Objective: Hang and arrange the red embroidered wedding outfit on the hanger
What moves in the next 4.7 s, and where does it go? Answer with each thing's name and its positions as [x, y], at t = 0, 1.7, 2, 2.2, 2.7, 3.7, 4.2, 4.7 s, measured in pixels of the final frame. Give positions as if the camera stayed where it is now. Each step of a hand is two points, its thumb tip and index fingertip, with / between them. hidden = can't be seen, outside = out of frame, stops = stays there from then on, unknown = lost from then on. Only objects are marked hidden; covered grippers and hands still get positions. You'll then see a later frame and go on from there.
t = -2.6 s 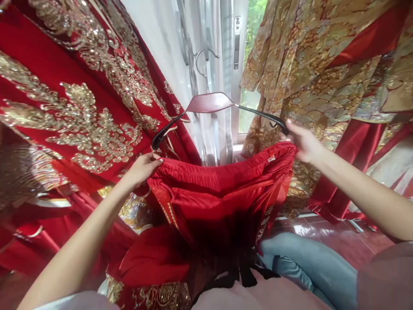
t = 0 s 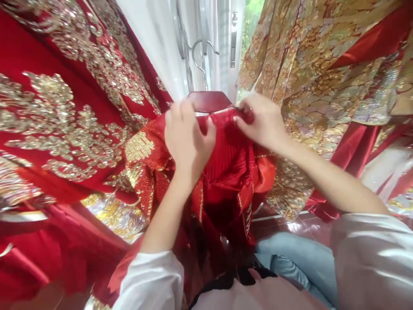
red embroidered pleated skirt: [219, 177] [216, 178] [217, 175] [218, 174] [218, 179] [218, 175] [220, 175] [232, 177]
clothes hanger with metal hook: [210, 102] [208, 101] [207, 101] [207, 100] [206, 99] [209, 100] [209, 100] [224, 100]
left hand: [209, 121]/[204, 108] [166, 134]/[161, 131] [160, 130]/[163, 136] [162, 133]/[165, 135] [162, 134]/[157, 140] [178, 103]/[164, 123] [177, 119]/[171, 132] [243, 105]/[236, 92]
right hand: [232, 121]/[234, 117] [270, 118]/[268, 128] [266, 105]/[260, 125] [291, 118]/[279, 127] [282, 178]/[278, 183] unknown

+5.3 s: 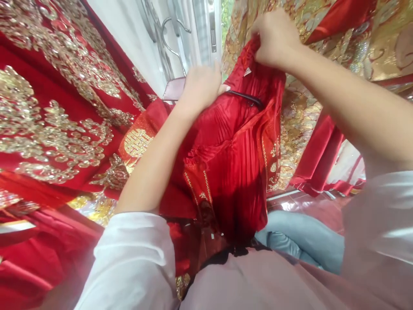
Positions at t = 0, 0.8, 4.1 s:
red embroidered pleated skirt: [223, 159] [210, 171] [210, 171]
right hand: [264, 51]/[256, 45] [218, 132]/[212, 131] [243, 101]/[245, 104]

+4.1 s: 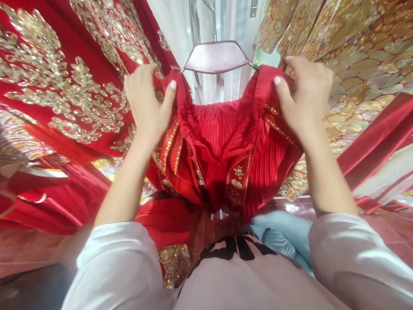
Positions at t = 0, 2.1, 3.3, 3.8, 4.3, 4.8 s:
red embroidered pleated skirt: [223, 159] [229, 143] [224, 153] [224, 160] [226, 154] [225, 153]
right hand: [281, 83]/[281, 89] [217, 142]/[213, 147] [261, 86]/[265, 78] [226, 143]/[225, 148] [231, 165]/[231, 165] [220, 165]/[221, 166]

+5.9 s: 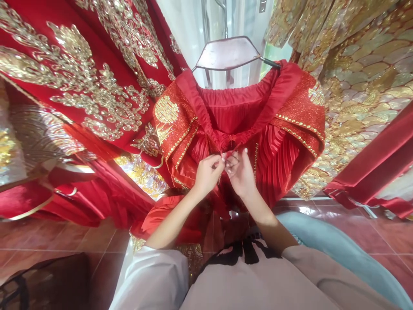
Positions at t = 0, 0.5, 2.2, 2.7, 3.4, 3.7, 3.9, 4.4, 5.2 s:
red embroidered pleated skirt: [237, 145] [237, 143] [239, 149] [236, 150] [238, 149] [237, 148] [237, 150] [234, 157] [234, 145]
left hand: [224, 159]/[222, 171] [229, 161]/[225, 171] [256, 109]/[237, 126] [231, 131]/[228, 134] [232, 101]/[229, 111] [221, 122]/[217, 130] [198, 139]/[187, 128] [203, 157]/[205, 161] [183, 66]/[184, 69]
right hand: [238, 148]/[229, 155] [229, 157]/[230, 149] [244, 113]/[238, 121] [238, 123]/[229, 123] [254, 101]/[254, 113] [259, 110]/[265, 115] [268, 119]/[265, 119] [193, 85]/[198, 92] [297, 39]/[300, 66]

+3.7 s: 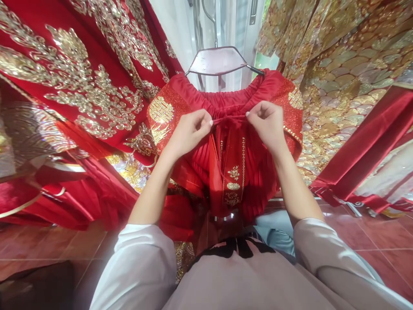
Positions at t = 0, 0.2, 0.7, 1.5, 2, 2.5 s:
red embroidered pleated skirt: [227, 146] [227, 148] [224, 156] [225, 144] [232, 142] [225, 144]
left hand: [212, 122]/[208, 130] [190, 138]/[180, 127] [195, 156]/[197, 160] [176, 69]/[178, 72] [184, 91]/[177, 100] [169, 91]/[167, 104]
right hand: [247, 112]/[253, 117] [254, 120]/[251, 120] [186, 87]/[191, 94] [278, 50]/[282, 74] [274, 69]/[267, 73] [283, 72]/[294, 85]

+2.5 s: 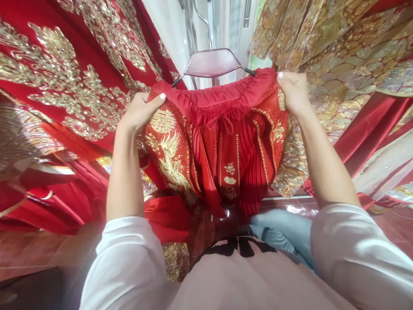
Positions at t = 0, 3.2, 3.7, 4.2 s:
red embroidered pleated skirt: [219, 146] [211, 151] [209, 148] [211, 143]
clothes hanger with metal hook: [212, 63] [212, 75] stops
left hand: [163, 94]/[161, 106] [142, 95]/[114, 74] [153, 151]/[153, 128] [175, 145]/[174, 129]
right hand: [275, 77]/[285, 90] [140, 83]/[144, 83] [177, 79]/[181, 80] [180, 73]/[182, 82]

